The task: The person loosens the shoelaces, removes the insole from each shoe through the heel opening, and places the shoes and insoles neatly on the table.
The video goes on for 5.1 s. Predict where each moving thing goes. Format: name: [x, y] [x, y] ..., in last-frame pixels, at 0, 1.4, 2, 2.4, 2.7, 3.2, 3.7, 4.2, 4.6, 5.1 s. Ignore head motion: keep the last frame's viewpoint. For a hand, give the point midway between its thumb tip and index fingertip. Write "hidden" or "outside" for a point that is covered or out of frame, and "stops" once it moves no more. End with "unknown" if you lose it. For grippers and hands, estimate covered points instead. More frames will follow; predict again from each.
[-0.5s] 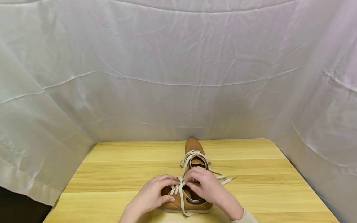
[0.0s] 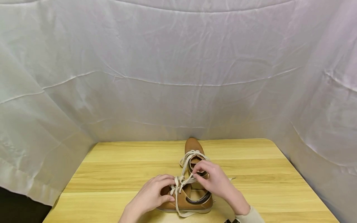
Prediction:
right hand: [194, 175] [187, 185] [193, 177] [199, 172] [204, 168] [205, 169] [198, 174] [192, 186] [192, 188] [193, 183]

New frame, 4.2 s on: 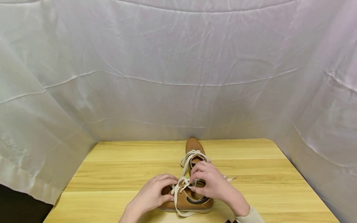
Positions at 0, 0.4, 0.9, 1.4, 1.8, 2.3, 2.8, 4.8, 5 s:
cream flat shoelace: [184, 183] [184, 183] [185, 183] [187, 182] [190, 180] [190, 180] [189, 181] [195, 181] [197, 180]
right hand: [192, 186] [193, 187] [194, 183] [202, 173] [210, 169] [211, 174] [199, 178] [207, 172] [211, 170]

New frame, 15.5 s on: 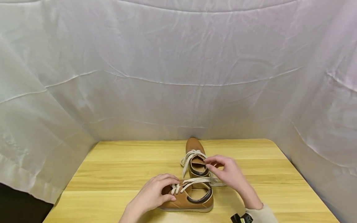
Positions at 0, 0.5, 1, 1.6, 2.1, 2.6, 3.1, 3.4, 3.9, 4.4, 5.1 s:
brown leather shoe: [185, 198] [184, 198] [184, 198] [180, 197] [177, 190] [169, 187] stops
cream flat shoelace: [208, 180] [208, 180] [208, 180] [185, 187] [179, 185] [173, 181] [170, 179] [170, 178] stops
left hand: [180, 191] [180, 191] [180, 191] [182, 195] [170, 186] [166, 183] [164, 182] [162, 181] [157, 180] [152, 178] [160, 181]
right hand: [207, 164] [192, 177] [189, 181] [190, 185] [185, 185] [176, 182] [173, 180] [177, 178] [181, 176] [182, 175] [178, 176]

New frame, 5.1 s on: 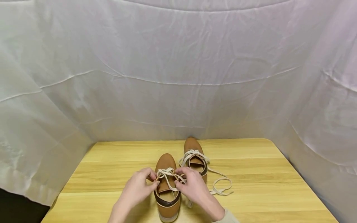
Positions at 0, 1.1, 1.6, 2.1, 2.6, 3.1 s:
brown leather shoe: [167, 186] [167, 187] [168, 188] [170, 197] [172, 202] [172, 202]
cream flat shoelace: [168, 176] [174, 186] stops
left hand: [158, 182] [166, 169] [163, 177] [163, 198] [166, 200] [168, 198]
right hand: [176, 176] [169, 209] [177, 206] [196, 195] [195, 188] [190, 196]

